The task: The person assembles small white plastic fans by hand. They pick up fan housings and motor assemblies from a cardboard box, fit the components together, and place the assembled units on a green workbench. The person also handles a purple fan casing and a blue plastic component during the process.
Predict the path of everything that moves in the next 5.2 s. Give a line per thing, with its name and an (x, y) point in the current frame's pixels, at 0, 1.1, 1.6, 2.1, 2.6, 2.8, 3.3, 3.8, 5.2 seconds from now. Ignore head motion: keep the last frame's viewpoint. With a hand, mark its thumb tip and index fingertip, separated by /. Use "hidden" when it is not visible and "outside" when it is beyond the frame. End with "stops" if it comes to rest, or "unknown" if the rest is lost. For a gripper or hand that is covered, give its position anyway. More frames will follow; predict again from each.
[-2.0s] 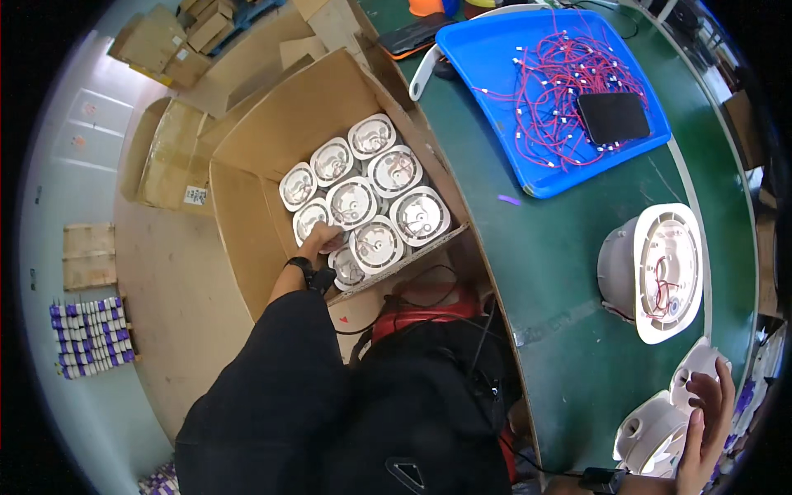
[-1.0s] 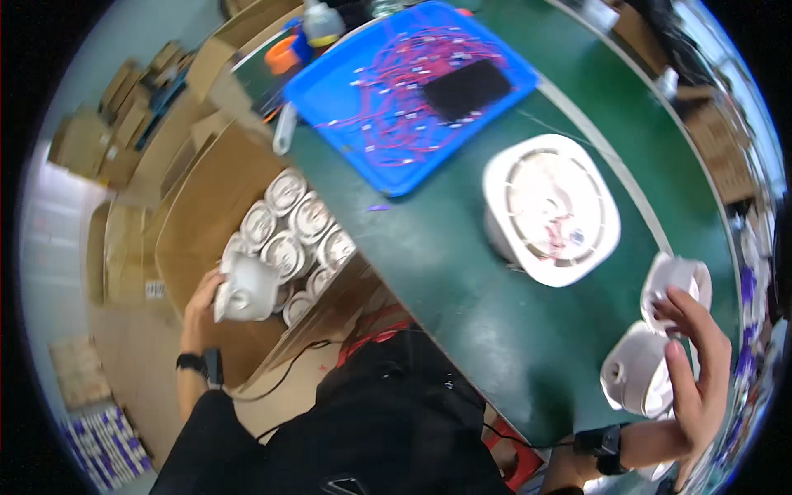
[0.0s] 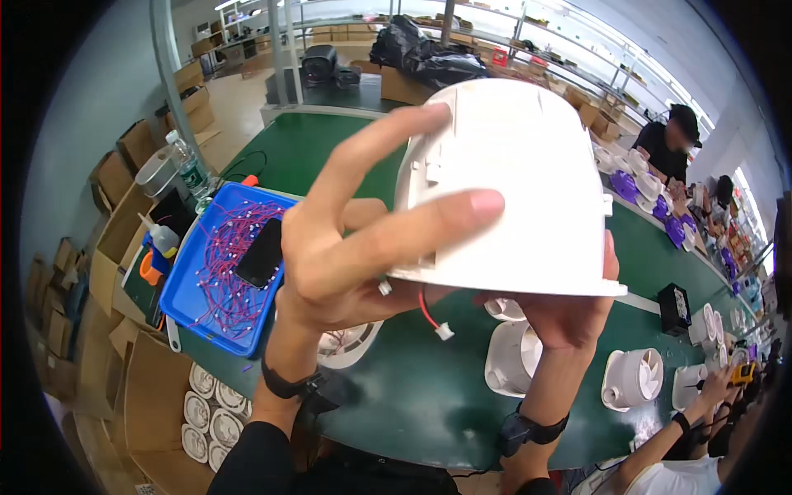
white plastic fan housing: (507, 192) (501, 225) (491, 216) (494, 224) (490, 227) (485, 230) (483, 228) (487, 228) (489, 230)
left hand: (468, 259)/(484, 187) (489, 259)/(456, 127) (485, 249)/(451, 111) (473, 252)/(451, 105) (483, 258)/(451, 115) (466, 267)/(445, 122) (453, 266)/(438, 121) (473, 268)/(449, 123) (455, 276)/(436, 135)
right hand: (606, 232)/(538, 204) (539, 287)/(569, 166) (521, 273)/(552, 161) (546, 280)/(561, 164) (529, 283)/(559, 164) (515, 292)/(559, 164) stops

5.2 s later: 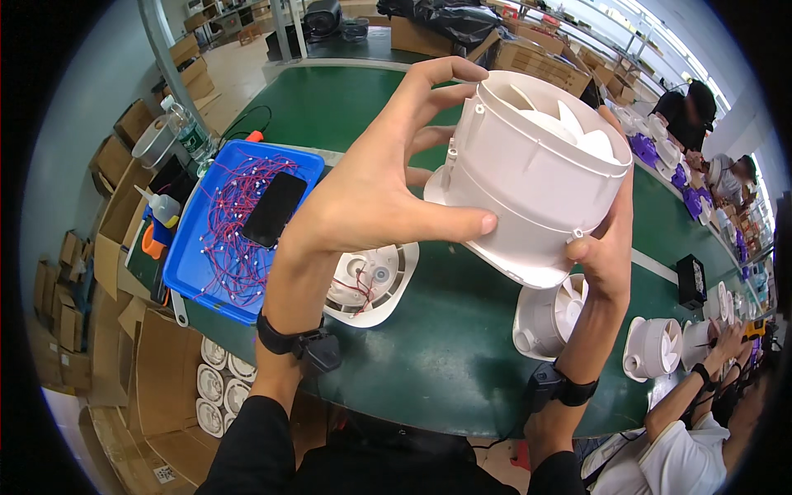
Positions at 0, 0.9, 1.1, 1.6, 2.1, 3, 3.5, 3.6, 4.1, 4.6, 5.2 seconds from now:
white plastic fan housing: (532, 177) (510, 169) (496, 153) (388, 87) (352, 81) (358, 92) (475, 141) (490, 161) (494, 154) (485, 142) (452, 114)
left hand: (505, 228)/(472, 67) (505, 263)/(475, 67) (461, 243)/(411, 42) (259, 125)/(298, 70) (347, 108)/(350, 29) (368, 135)/(336, 29) (468, 187)/(401, 37) (486, 209)/(421, 47) (496, 192)/(427, 42) (475, 260)/(426, 13) (297, 57)/(392, 38)

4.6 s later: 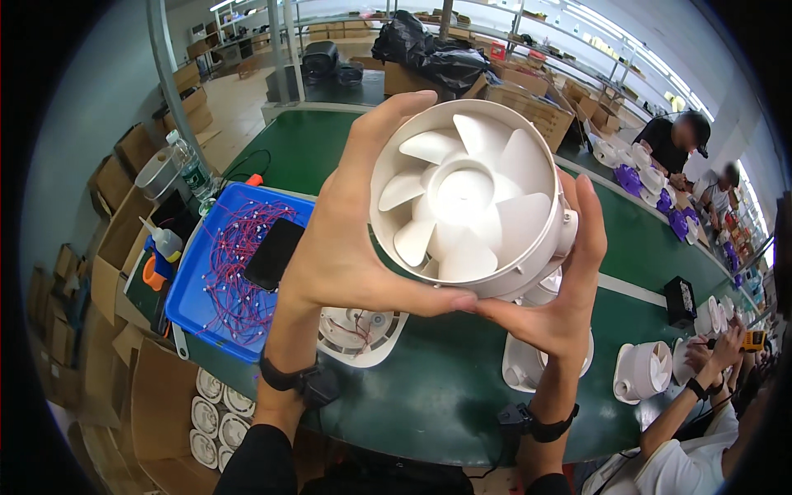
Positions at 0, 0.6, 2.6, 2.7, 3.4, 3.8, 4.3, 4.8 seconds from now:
white plastic fan housing: (470, 202) (441, 178) (465, 233) (466, 243) (477, 318) (463, 269) (471, 276) (471, 276)
white plastic fan housing with side wire: (360, 332) (360, 332) (360, 332) (360, 332) (360, 332) (365, 311) (366, 304) (465, 179)
left hand: (461, 309)/(419, 92) (306, 126)/(389, 106) (462, 236)/(441, 161) (464, 241)/(442, 165) (481, 348)/(471, 325) (383, 335)/(392, 297) (362, 293)/(361, 266) (362, 139)/(375, 130)
right hand: (464, 299)/(577, 175) (499, 299)/(608, 171) (498, 312)/(561, 185) (495, 330)/(561, 186) (472, 353)/(490, 320) (463, 294)/(489, 263) (409, 389)/(385, 339) (504, 298)/(562, 171)

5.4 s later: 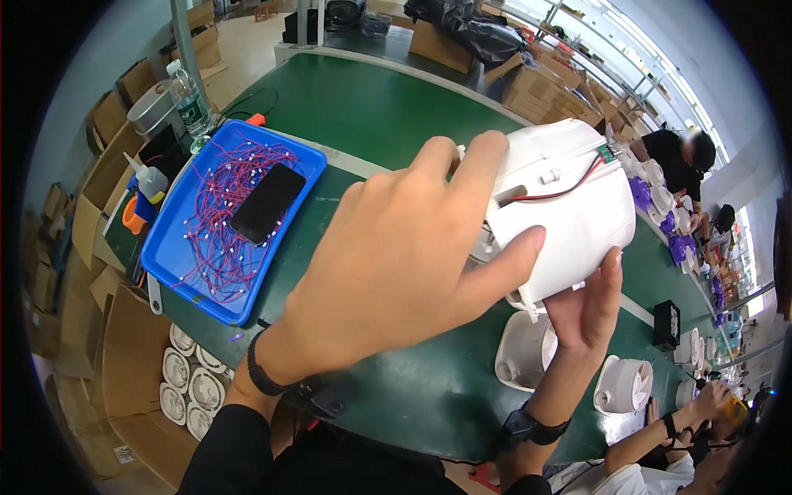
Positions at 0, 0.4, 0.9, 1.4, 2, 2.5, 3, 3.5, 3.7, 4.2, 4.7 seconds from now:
white plastic fan housing with side wire: (557, 210) (560, 216) (558, 222) (561, 221) (558, 225) (554, 233) (513, 296) (502, 328) (503, 321) (488, 308) (489, 338)
left hand: (507, 235)/(484, 156) (502, 245)/(489, 163) (508, 238)/(489, 166) (531, 226)/(505, 145) (529, 225)/(501, 146) (529, 240)/(505, 156) (475, 321)/(535, 245) (462, 357)/(500, 276) (469, 355)/(500, 273) (477, 321)/(505, 244) (458, 260)/(448, 198)
right hand: (617, 246)/(574, 211) (614, 255)/(577, 208) (598, 261)/(571, 207) (561, 266)/(581, 190) (548, 270)/(588, 189) (552, 298)/(608, 193) (514, 337)/(538, 231) (503, 357)/(518, 278) (500, 348)/(520, 271) (511, 342)/(537, 229) (524, 346)/(538, 259)

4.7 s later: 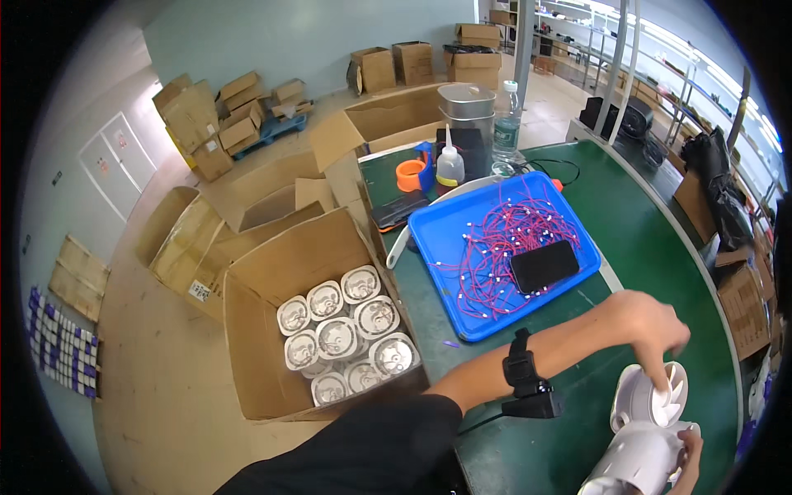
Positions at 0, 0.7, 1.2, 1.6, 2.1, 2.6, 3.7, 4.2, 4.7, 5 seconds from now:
white plastic fan housing with side wire: (637, 462) (615, 471) (614, 475) (614, 478) (612, 479) (610, 479) (614, 474) (619, 474) (556, 471) (577, 466)
left hand: (647, 400)/(661, 350) (598, 304)/(574, 292) (596, 302)/(574, 303) (588, 301)/(565, 305) (584, 303)/(562, 306) (587, 302)/(565, 301) (599, 466)/(640, 432) (599, 476)/(657, 427) (588, 468)/(593, 446) (619, 454)/(611, 435)
right hand: (637, 483)/(683, 428) outside/(662, 445) outside/(661, 447) outside/(661, 450) outside/(659, 450) outside/(657, 449) outside/(656, 441) (613, 490)/(666, 433) (631, 481)/(662, 438) (636, 479)/(664, 438)

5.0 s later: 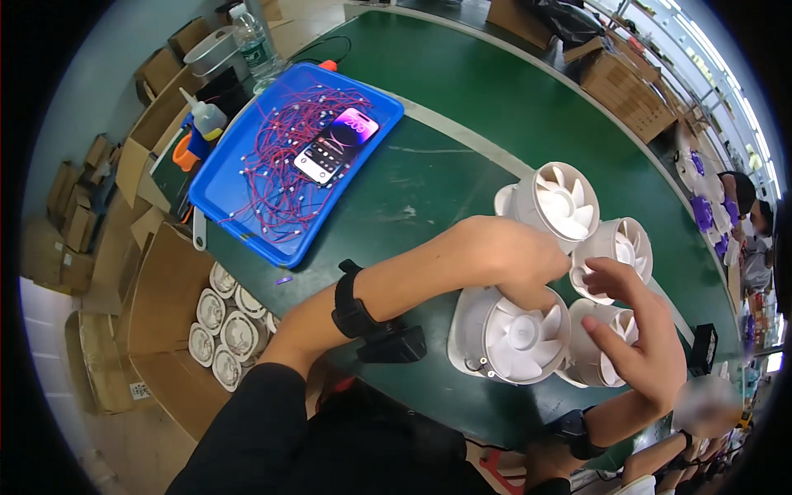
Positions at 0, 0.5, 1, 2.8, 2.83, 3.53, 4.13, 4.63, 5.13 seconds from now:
white plastic fan housing: (551, 207) (551, 207) (551, 207) (559, 219) (560, 218) (594, 240) stops
white plastic fan housing: (600, 344) (600, 344) (600, 344) (599, 342) (600, 342) (614, 356) (622, 359) stops
left hand: (549, 300)/(528, 281) (537, 309)/(529, 284) (537, 300)/(533, 275) (546, 247)/(562, 166) (548, 245)/(564, 164) (519, 318)/(567, 247) (413, 244)/(415, 212) (340, 196)/(326, 154) (339, 192)/(321, 150)
right hand: (588, 326)/(595, 264) (610, 312)/(600, 296) (644, 278)/(636, 264) (587, 378)/(635, 349) (585, 376)/(628, 350) (597, 376)/(639, 375) (605, 403)/(631, 400) (604, 400)/(624, 392) (606, 401)/(626, 391)

